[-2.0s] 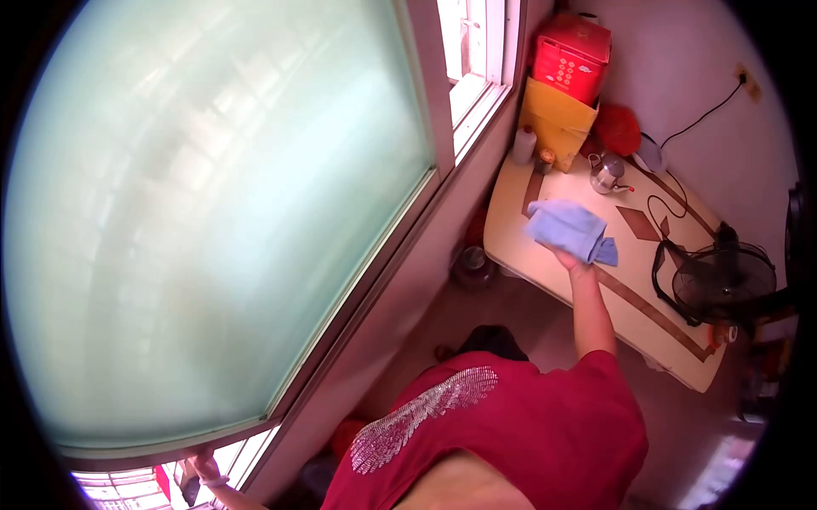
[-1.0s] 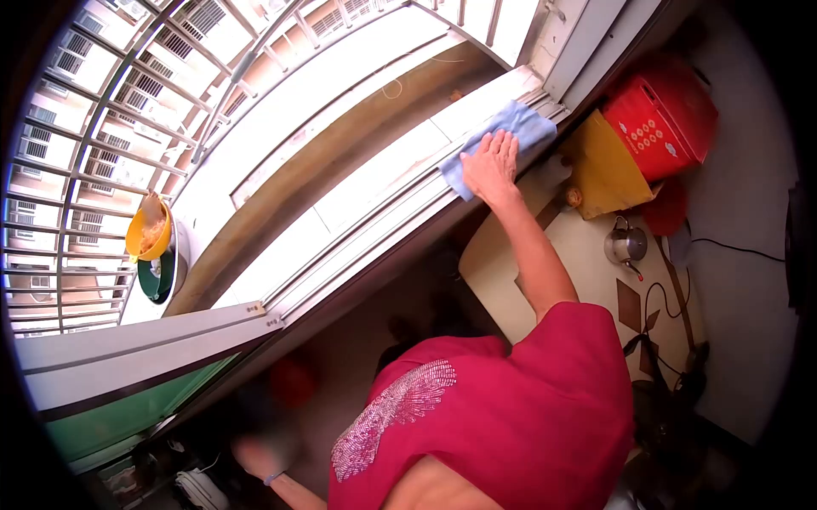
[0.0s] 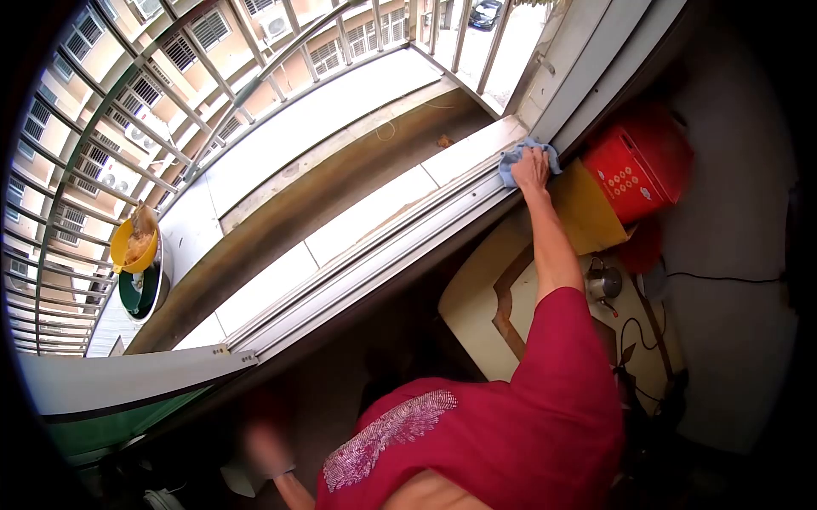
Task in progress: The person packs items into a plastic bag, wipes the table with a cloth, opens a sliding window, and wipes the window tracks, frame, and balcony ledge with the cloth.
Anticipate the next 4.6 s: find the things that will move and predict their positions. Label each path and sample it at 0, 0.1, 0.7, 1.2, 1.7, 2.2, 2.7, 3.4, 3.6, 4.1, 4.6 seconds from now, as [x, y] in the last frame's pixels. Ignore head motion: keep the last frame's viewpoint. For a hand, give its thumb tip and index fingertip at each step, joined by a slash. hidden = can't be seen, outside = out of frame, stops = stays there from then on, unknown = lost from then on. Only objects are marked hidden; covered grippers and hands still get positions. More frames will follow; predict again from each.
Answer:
light blue wiping cloth: [527, 161] [492, 180] [528, 144] [505, 130] [473, 145] [539, 146] [429, 163] [467, 180] [423, 215] [466, 200] [402, 242]
left hand: [259, 426]/[263, 429] [261, 414]/[266, 420] [271, 416]/[274, 419] [274, 407]/[271, 398] [278, 404]/[273, 391] [278, 404]/[273, 394] [282, 429]/[283, 423] [304, 405]/[308, 405] [300, 407]/[303, 405] [302, 414]/[304, 412] [301, 422]/[300, 418]
right hand: [521, 159]/[523, 153] [490, 168]/[489, 159] [513, 160]/[512, 149] [513, 147]/[512, 143] [482, 159]/[485, 147] [533, 159]/[535, 159] [452, 153]/[447, 147] [467, 192]/[463, 186] [431, 206]/[425, 197] [457, 180]/[460, 175] [397, 242]/[398, 227]

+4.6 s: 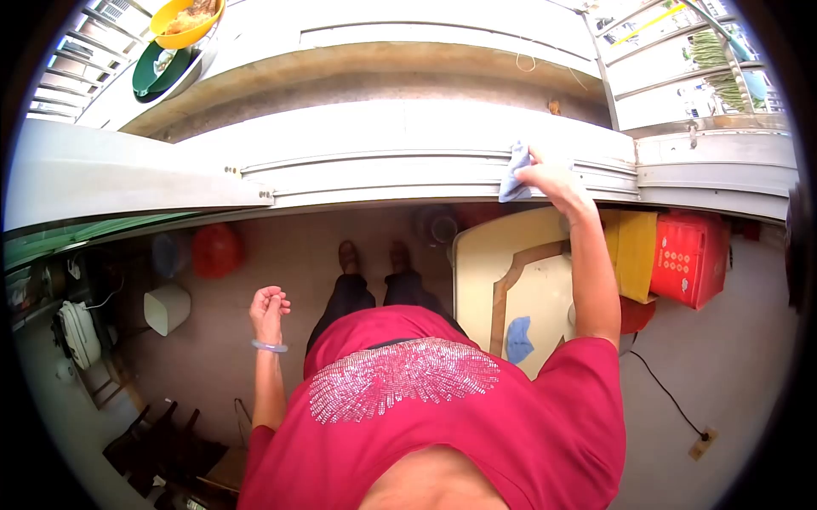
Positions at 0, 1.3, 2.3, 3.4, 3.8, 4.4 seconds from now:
light blue wiping cloth: [516, 173] [570, 59] [445, 172] [316, 194] [332, 127] [644, 128]
left hand: [276, 294]/[278, 289] [273, 313]/[273, 307] [299, 284]/[300, 279] [250, 306]/[251, 300] [259, 344]/[255, 339] [297, 297]/[295, 291]
right hand: [515, 170]/[518, 157] [588, 49]/[593, 41] [427, 168]/[425, 156] [309, 178]/[307, 177] [339, 117]/[330, 110] [642, 129]/[643, 124]

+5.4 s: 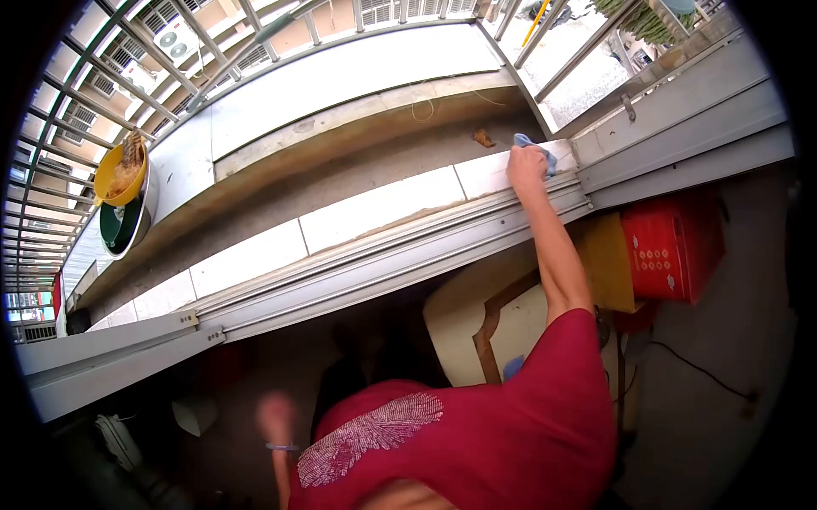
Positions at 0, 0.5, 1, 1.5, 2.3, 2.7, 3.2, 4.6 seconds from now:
light blue wiping cloth: [536, 153] [510, 91] [325, 192] [562, 139] [448, 284] [354, 381] [418, 460] [375, 362]
frosted green sliding window panel: [121, 377] [121, 377] [121, 377] [121, 377] [72, 251] [103, 233] [105, 231] [219, 204]
frosted green sliding window panel: [105, 342] [105, 342] [105, 342] [105, 342] [139, 241] [172, 184] [139, 309] [139, 309]
left hand: [278, 397]/[283, 397] [283, 387]/[283, 385] [291, 373]/[293, 370] [270, 410]/[271, 406] [72, 410]/[75, 400] unknown
right hand: [515, 156]/[521, 158] [516, 105]/[515, 96] [337, 205]/[337, 198] [557, 147]/[561, 141] [237, 217]/[235, 206] [367, 398]/[376, 386] [425, 462]/[430, 461] [377, 366]/[383, 363]

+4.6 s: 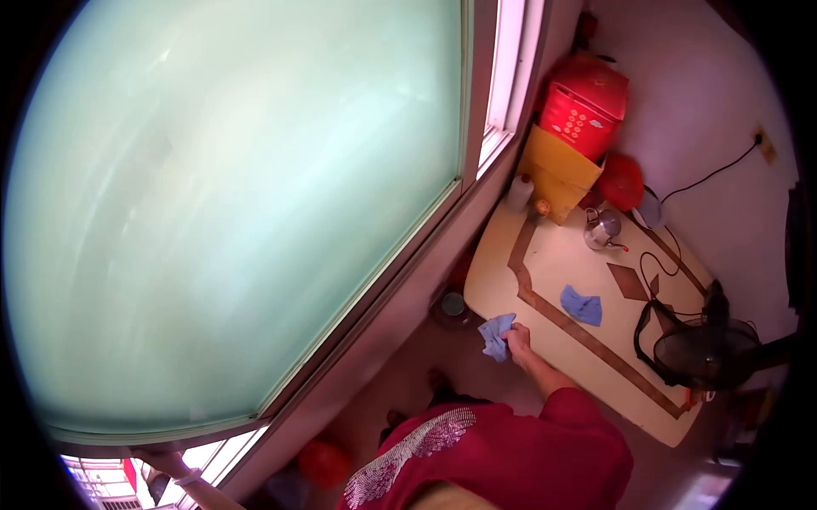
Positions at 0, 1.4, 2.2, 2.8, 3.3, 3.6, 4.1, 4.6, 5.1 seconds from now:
light blue wiping cloth: [497, 335] [270, 454] [226, 424] [181, 433] [147, 431] [166, 415] [226, 396] [225, 397] [177, 446]
frosted green sliding window panel: [243, 217] [186, 351] stops
left hand: [140, 448]/[132, 428] [272, 497]/[264, 493] [202, 465]/[204, 457] [161, 410]/[172, 414] [136, 423]/[137, 424] [143, 414]/[138, 409] [223, 428]/[228, 411] [241, 421]/[235, 397] [189, 470]/[186, 453]
right hand: [503, 336]/[504, 331] [275, 449]/[265, 442] [210, 387]/[206, 387] [181, 409]/[173, 387] [165, 410]/[166, 402] [200, 412]/[193, 403] [261, 399]/[243, 387] [243, 388]/[245, 369] [201, 452]/[197, 435]

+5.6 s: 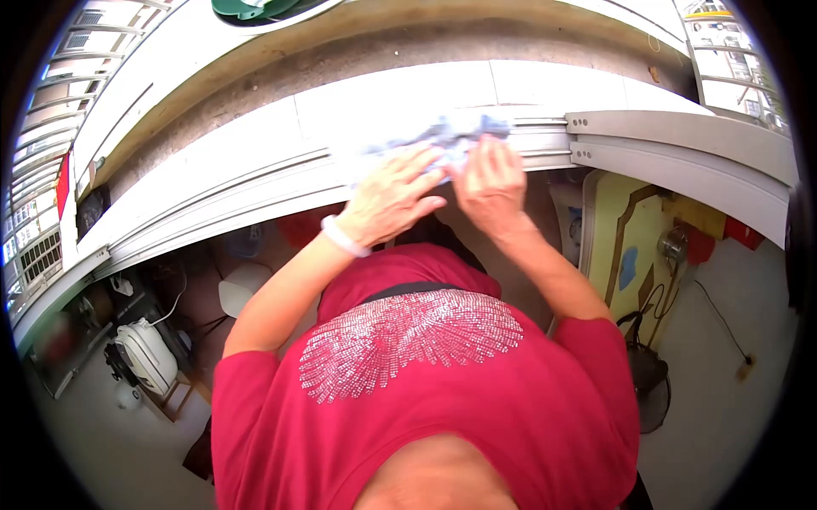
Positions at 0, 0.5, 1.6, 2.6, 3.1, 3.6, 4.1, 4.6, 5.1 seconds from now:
light blue wiping cloth: [421, 143] [439, 157] [463, 169] [498, 204] [426, 170] [149, 222] [119, 231] [277, 172] [123, 149]
frosted green sliding window panel: [57, 286] [57, 286] [57, 286] [32, 276] [29, 301] stops
left hand: [438, 202]/[441, 170] [458, 216]/[467, 182] [530, 216]/[506, 186] unknown
right hand: [455, 165]/[479, 146] [503, 172]/[513, 168] [533, 181]/[546, 183] [554, 220]/[559, 196] [464, 164]/[416, 176] [167, 212]/[138, 221] [122, 245]/[103, 219] [310, 175]/[269, 161] [122, 109]/[100, 116]

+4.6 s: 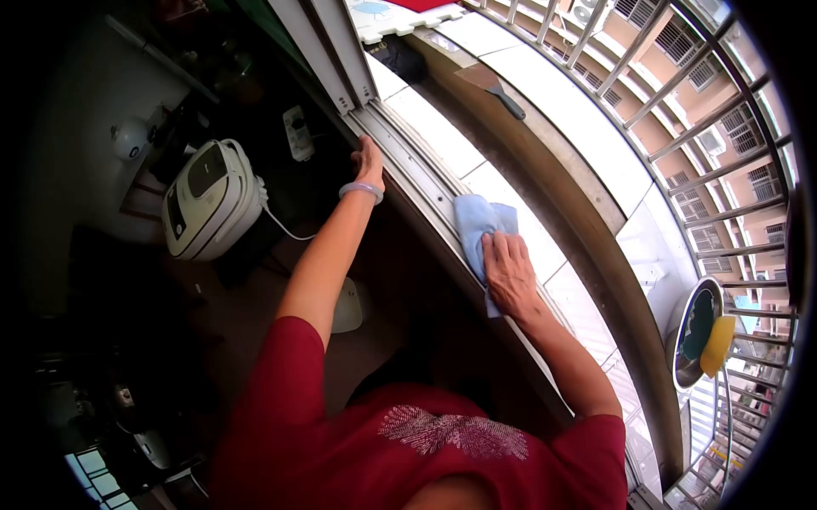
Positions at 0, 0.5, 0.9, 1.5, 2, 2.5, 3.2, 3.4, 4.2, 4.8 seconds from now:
light blue wiping cloth: [486, 242] [480, 144] [368, 108] [620, 316] [354, 112] [543, 333] [382, 110] [386, 111] [379, 105] [377, 111]
right hand: [495, 261]/[491, 235] [506, 139]/[497, 122] [369, 125]/[365, 114] [631, 313]/[624, 308] [360, 124]/[354, 109] [554, 361]/[546, 353] [381, 112]/[393, 108] [396, 112]/[401, 107] [384, 107]/[388, 99] [381, 119]/[390, 108]

